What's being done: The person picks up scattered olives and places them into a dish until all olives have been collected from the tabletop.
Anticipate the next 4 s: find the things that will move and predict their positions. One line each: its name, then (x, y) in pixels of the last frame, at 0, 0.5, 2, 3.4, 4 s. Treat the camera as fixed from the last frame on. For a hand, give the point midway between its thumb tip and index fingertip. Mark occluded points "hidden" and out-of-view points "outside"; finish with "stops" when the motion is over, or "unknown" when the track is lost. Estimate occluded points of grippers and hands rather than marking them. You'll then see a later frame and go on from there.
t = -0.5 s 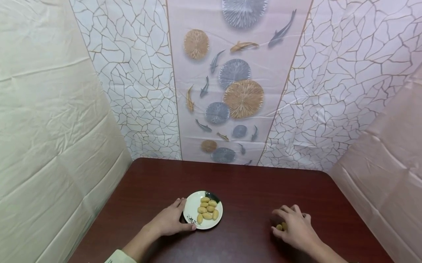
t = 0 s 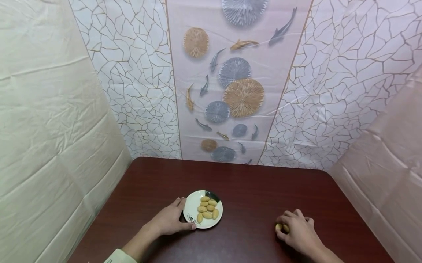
yellow-green olive: (279, 227) (266, 221) (202, 201) (196, 201) (196, 201)
right hand: (278, 226) (267, 221) (207, 205) (204, 198) (225, 203)

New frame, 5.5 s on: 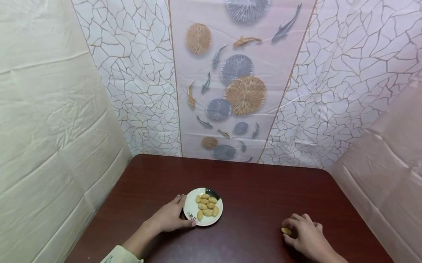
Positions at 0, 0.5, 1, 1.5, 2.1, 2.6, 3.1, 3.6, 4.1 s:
yellow-green olive: (286, 231) (282, 230) (265, 221) (238, 212) (216, 208) (203, 206) (196, 206) stops
right hand: (284, 230) (282, 229) (266, 221) (240, 212) (219, 208) (204, 207) (198, 206) stops

